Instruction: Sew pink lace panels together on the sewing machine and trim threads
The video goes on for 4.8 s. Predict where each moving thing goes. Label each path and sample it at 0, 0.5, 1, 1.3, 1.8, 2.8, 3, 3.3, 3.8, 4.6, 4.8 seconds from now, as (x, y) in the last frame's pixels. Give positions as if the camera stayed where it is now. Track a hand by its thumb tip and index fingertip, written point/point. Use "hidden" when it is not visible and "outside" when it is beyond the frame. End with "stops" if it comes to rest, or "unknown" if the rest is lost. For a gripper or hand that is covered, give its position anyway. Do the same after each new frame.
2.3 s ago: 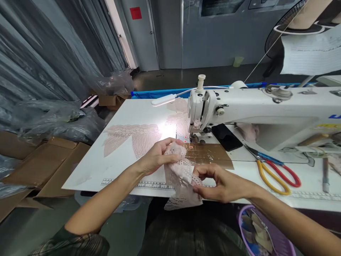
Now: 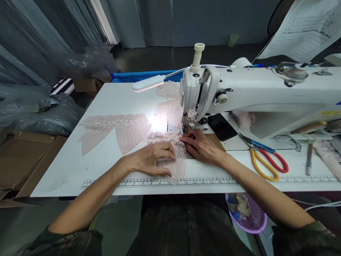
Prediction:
left hand: (173, 169)/(175, 161) (172, 171)/(171, 173) (170, 168)/(170, 167) (169, 167)/(170, 168) (170, 169)/(173, 169) (175, 165)/(177, 160) (175, 154)/(176, 149) (170, 155)/(168, 153) (183, 149)/(180, 139) (181, 147)/(174, 139) (182, 148)/(178, 139)
right hand: (187, 146)/(179, 141) (187, 144)/(179, 137) (188, 143)/(180, 136) (188, 145)/(179, 139) (187, 145)/(179, 140) (190, 153)/(180, 150) (191, 152)/(180, 150) (190, 152)/(179, 149) (189, 142)/(180, 134) (186, 143)/(178, 135) (186, 143)/(178, 137)

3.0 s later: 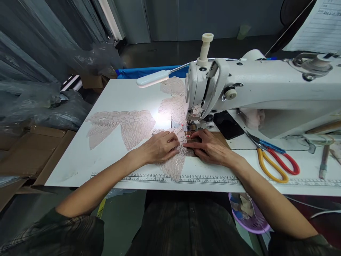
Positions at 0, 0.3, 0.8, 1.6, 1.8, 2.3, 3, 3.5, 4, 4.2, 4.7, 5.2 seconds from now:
left hand: (179, 151)/(179, 146) (174, 152)/(171, 150) (186, 146)/(184, 136) (185, 144)/(177, 136) (185, 145)/(181, 136) (184, 144)/(180, 134) (182, 144)/(184, 136) (181, 145)/(184, 135) (185, 140)/(187, 130) (185, 139)/(188, 131) (184, 139)/(189, 131) (186, 140)/(188, 135)
right hand: (194, 150)/(183, 147) (194, 150)/(183, 146) (193, 140)/(184, 131) (190, 140)/(182, 132) (190, 140)/(181, 134) (189, 140)/(181, 135) (198, 137)/(188, 134) (193, 148)/(182, 145) (195, 145)/(185, 142) stops

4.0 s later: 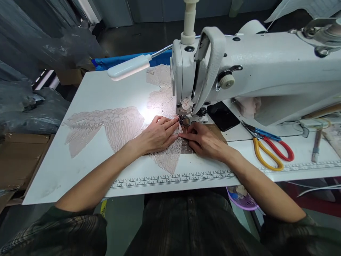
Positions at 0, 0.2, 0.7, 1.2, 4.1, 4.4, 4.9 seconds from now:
pink lace panel: (168, 146) (168, 146) (168, 146) (168, 145) (167, 135) stops
right hand: (189, 141)/(178, 139) (189, 141)/(178, 139) (187, 141)/(177, 138) (189, 143)/(177, 138) (194, 132)/(187, 125) (193, 132)/(188, 129) (179, 156)/(178, 154)

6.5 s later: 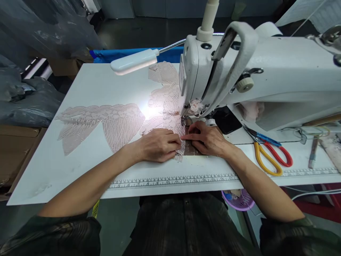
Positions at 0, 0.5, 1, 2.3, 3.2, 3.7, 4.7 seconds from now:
pink lace panel: (166, 131) (168, 128) (167, 126) (168, 124) (165, 119) stops
left hand: (177, 149)/(180, 150) (179, 145)/(181, 144) (178, 138)/(182, 136) (180, 140)/(179, 142) (181, 141)/(181, 137) (180, 139)/(181, 131) (181, 138)/(180, 126)
right hand: (191, 140)/(181, 138) (190, 136)/(181, 130) (190, 135)/(183, 127) (193, 135)/(183, 129) (189, 135)/(181, 128) (189, 137)/(181, 131) (196, 123)/(195, 131)

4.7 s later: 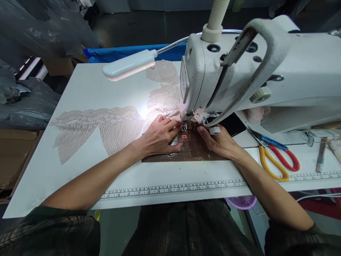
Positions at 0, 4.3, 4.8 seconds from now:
left hand: (183, 143)/(182, 130) (166, 126)/(164, 114) (166, 126)/(163, 113)

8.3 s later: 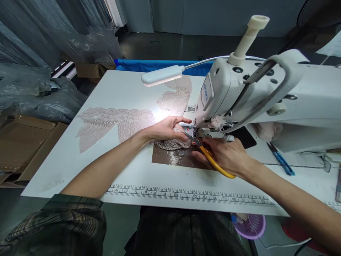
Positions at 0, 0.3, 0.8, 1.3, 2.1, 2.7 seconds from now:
scissors with yellow and red handles: (208, 153) (206, 152) (218, 154) (220, 154) (211, 149) (277, 162)
left hand: (189, 142)/(192, 124) (189, 142)/(192, 123) (184, 146)/(188, 121) (187, 138)/(187, 121) (187, 135)/(184, 114) (173, 101)/(177, 98)
right hand: (195, 152)/(203, 145) (191, 152)/(201, 141) (201, 150)/(210, 151) (204, 150)/(212, 145) (195, 145)/(201, 142) (266, 160)/(273, 147)

